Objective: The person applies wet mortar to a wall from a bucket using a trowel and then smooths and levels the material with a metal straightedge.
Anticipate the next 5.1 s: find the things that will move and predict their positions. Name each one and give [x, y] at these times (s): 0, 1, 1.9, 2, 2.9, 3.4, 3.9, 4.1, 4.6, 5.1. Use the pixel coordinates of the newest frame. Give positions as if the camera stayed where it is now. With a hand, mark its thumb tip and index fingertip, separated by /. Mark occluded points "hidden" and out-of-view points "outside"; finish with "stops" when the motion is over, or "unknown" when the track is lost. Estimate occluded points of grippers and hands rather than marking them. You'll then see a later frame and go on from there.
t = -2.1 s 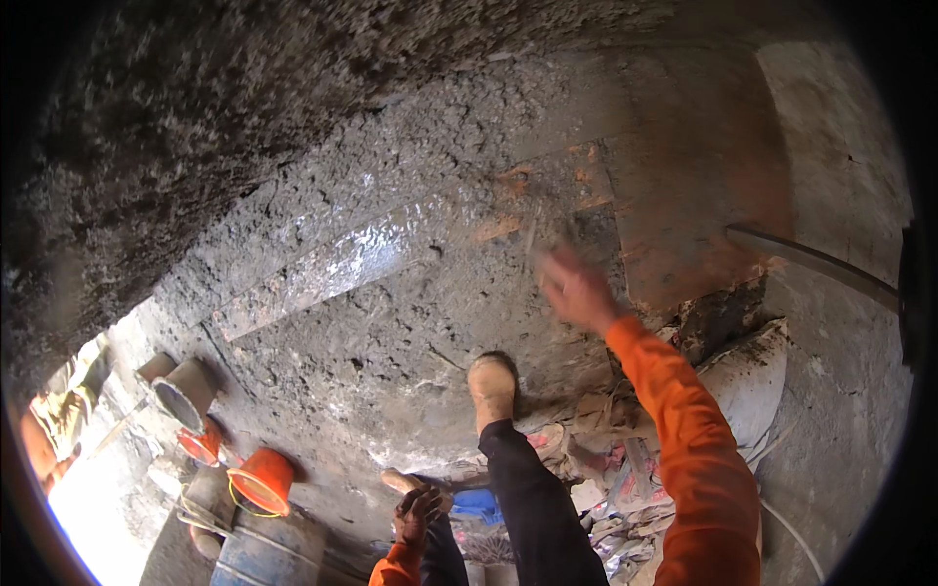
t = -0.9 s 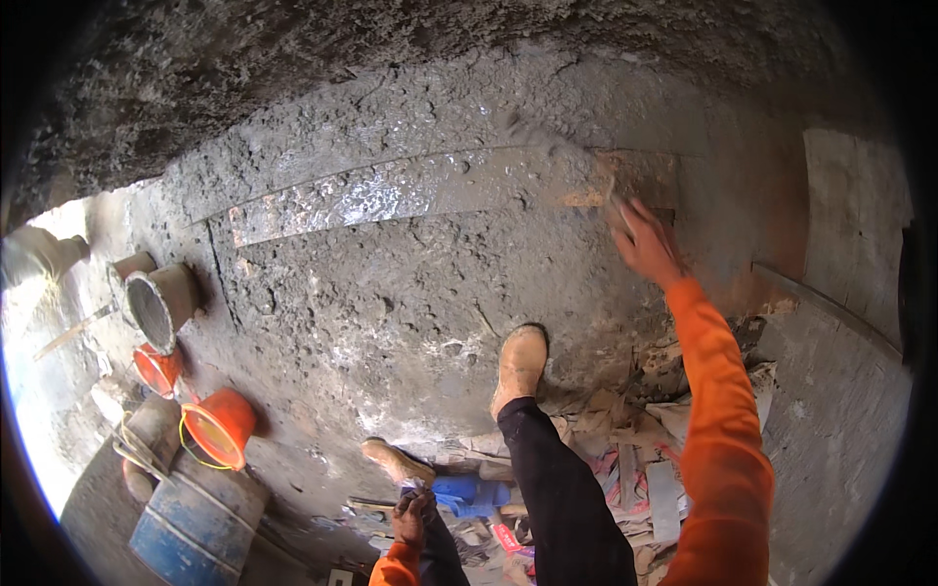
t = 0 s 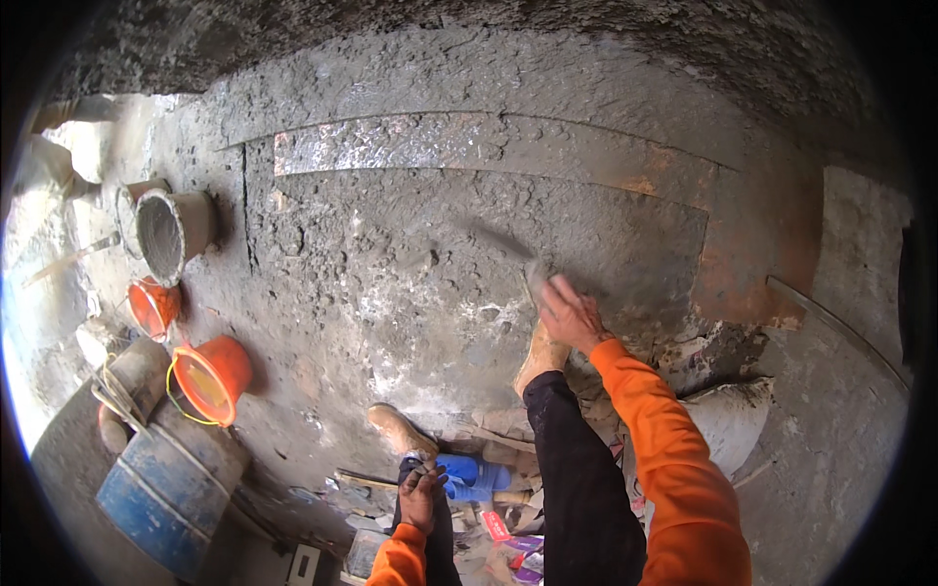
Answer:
mason's trowel: [513, 252] [368, 239] [416, 261] [387, 329] [426, 348] [461, 311] [415, 321] [495, 223] [442, 339] [381, 340]
left hand: [432, 473]/[436, 464] [406, 446]/[413, 435] [386, 455]/[395, 444] [376, 454]/[385, 443] [384, 453]/[393, 440] [423, 458]/[428, 447] [434, 460]/[438, 448] stops
right hand: [554, 293]/[561, 265] [392, 270]/[380, 242] [449, 317]/[443, 294] [431, 362]/[422, 338] [453, 395]/[451, 375] [475, 357]/[475, 330] [459, 351]/[448, 330] [481, 294]/[484, 268] [456, 386]/[458, 361] [425, 378]/[417, 350]

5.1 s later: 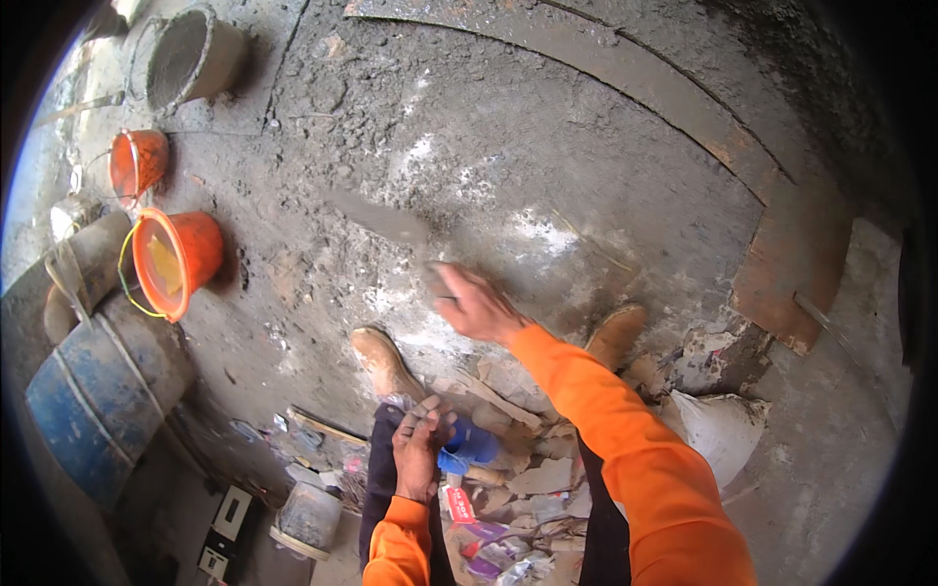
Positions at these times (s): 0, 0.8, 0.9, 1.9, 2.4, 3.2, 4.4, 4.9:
mason's trowel: [400, 233] [458, 269] [454, 273] [466, 256] [631, 142] [574, 268] [654, 151] [673, 168]
left hand: [432, 413]/[436, 400] [413, 406]/[419, 393] [415, 407]/[420, 394] [452, 380]/[453, 369] [454, 372]/[454, 362] [458, 363]/[458, 353] [518, 436]/[511, 423] [547, 439]/[533, 423]
right hand: [445, 293]/[441, 257] [480, 327]/[491, 308] [482, 324]/[493, 307] [501, 297]/[512, 289] [649, 172]/[658, 167] [601, 304]/[612, 296] [677, 194]/[683, 182] [711, 220]/[705, 203]

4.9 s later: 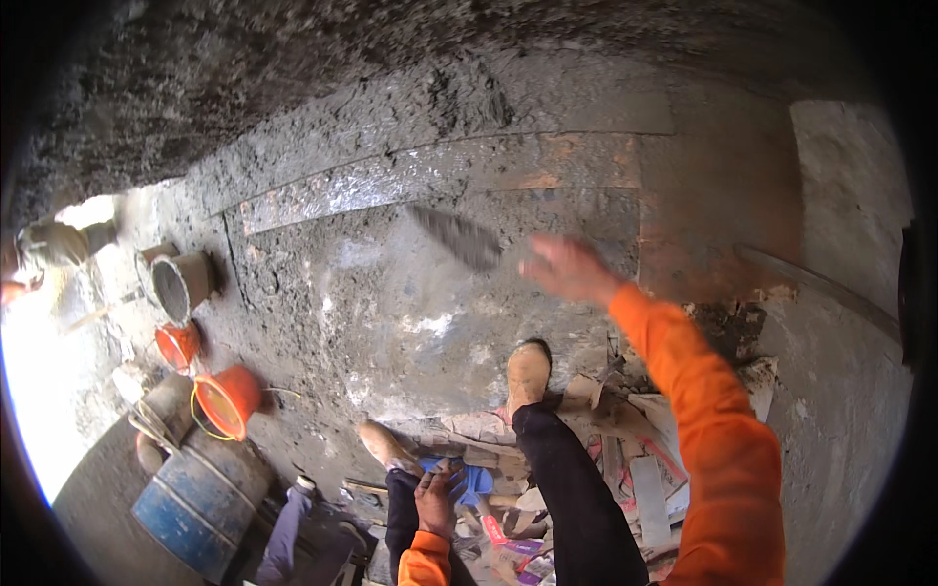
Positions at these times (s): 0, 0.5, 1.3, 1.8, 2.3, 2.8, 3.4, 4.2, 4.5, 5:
mason's trowel: [472, 245] [505, 289] [608, 179] [712, 292] [699, 165] [713, 130] [687, 99] [676, 122] [736, 165] [727, 221]
left hand: [445, 472]/[447, 460] [490, 412]/[496, 396] [469, 404]/[482, 397] [344, 408]/[347, 399] [402, 423]/[400, 413] [441, 444]/[434, 436] [462, 453]/[456, 441] [463, 444]/[458, 433] [453, 440]/[446, 431] [455, 435]/[453, 427]
right hand: [525, 268]/[533, 245] [526, 325]/[538, 317] [636, 229]/[650, 208] [665, 340]/[685, 332] [679, 202]/[672, 199] [692, 156]/[677, 163] [690, 123]/[682, 132] [677, 160]/[669, 163] [725, 195]/[718, 197] [703, 243]/[705, 241]

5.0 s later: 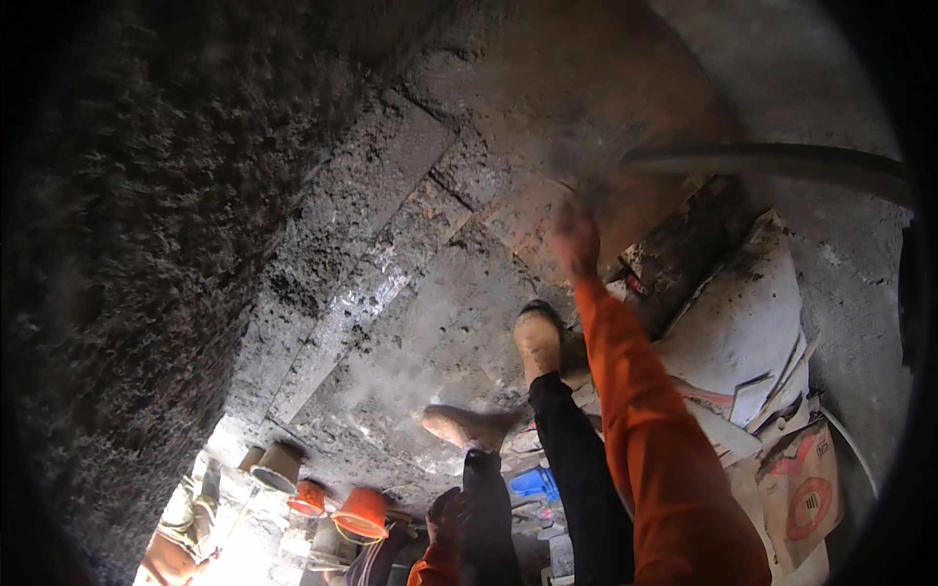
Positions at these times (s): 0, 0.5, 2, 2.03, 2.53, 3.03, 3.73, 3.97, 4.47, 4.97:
mason's trowel: [564, 168] [611, 136] [679, 203] [684, 203] [505, 329] [448, 381] hidden hidden hidden hidden
left hand: [453, 499]/[457, 489] [451, 489]/[452, 480] [422, 475]/[421, 466] [423, 475]/[422, 466] [439, 492]/[442, 481] [417, 532]/[419, 521] outside outside outside [237, 560]/[240, 558]
right hand: [562, 208]/[567, 198] [598, 140]/[609, 150] [654, 231]/[655, 224] [665, 238]/[666, 231] [548, 359]/[555, 339] [534, 369]/[528, 348] unknown

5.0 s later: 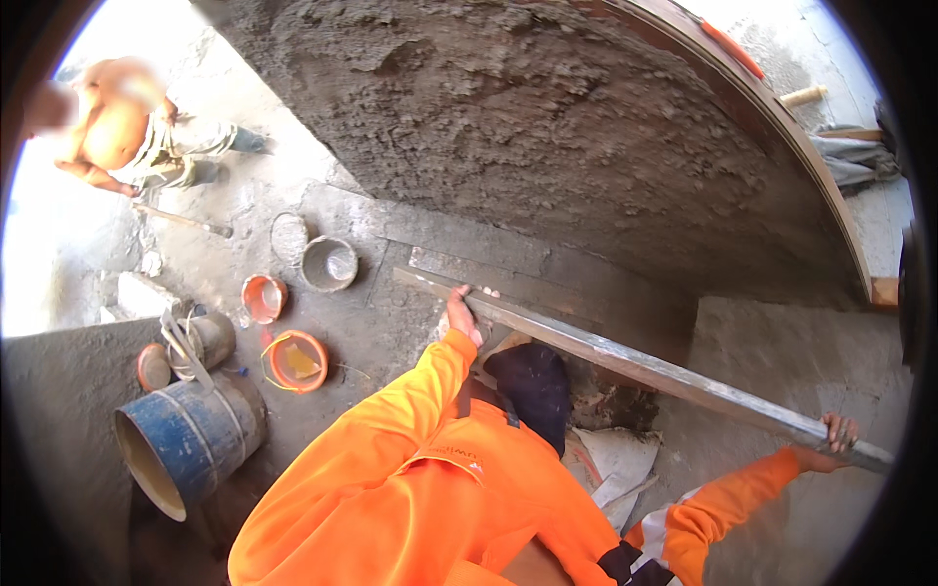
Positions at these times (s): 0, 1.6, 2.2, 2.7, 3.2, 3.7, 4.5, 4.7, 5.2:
long metal straightedge: [652, 371] [510, 227] [522, 226] [549, 207] [550, 202] [496, 211] [520, 171] [511, 183] [548, 148]
left hand: [463, 284]/[477, 288] [382, 195]/[388, 195] [369, 189]/[374, 187] [364, 181]/[370, 180] [366, 179]/[372, 178] [379, 189]/[379, 184] [428, 181]/[432, 182] [405, 184]/[408, 187] [462, 177]/[467, 178]
right hand: [850, 448]/[847, 439] [577, 247]/[571, 248] [577, 249]/[573, 246] [595, 240]/[596, 238] [598, 240]/[599, 237] [589, 248]/[589, 249] [643, 250]/[641, 251] [618, 244]/[618, 243] [687, 257]/[688, 256]

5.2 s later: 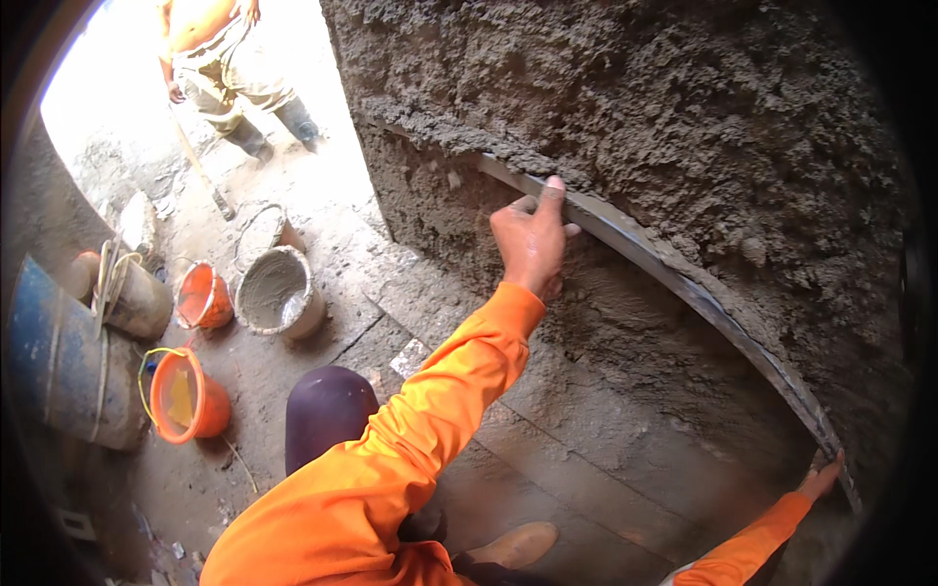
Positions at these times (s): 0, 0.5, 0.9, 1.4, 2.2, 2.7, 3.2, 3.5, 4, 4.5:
long metal straightedge: [667, 275] [620, 383] [610, 314] [709, 255] [778, 301] [798, 197] [624, 171] [696, 52] [819, 226] hidden
left hand: [555, 181]/[561, 199] [517, 297]/[511, 314] [419, 200]/[422, 215] [435, 100]/[434, 115] [369, 92]/[376, 99] [375, 71]/[383, 77] [374, 107]/[381, 111] outside [352, 55]/[365, 56] [397, 2]/outside
right hand: [838, 447]/[834, 447] [790, 472]/[782, 477] [772, 418]/[769, 413] [862, 412]/[852, 424] [861, 377]/[857, 378] unknown

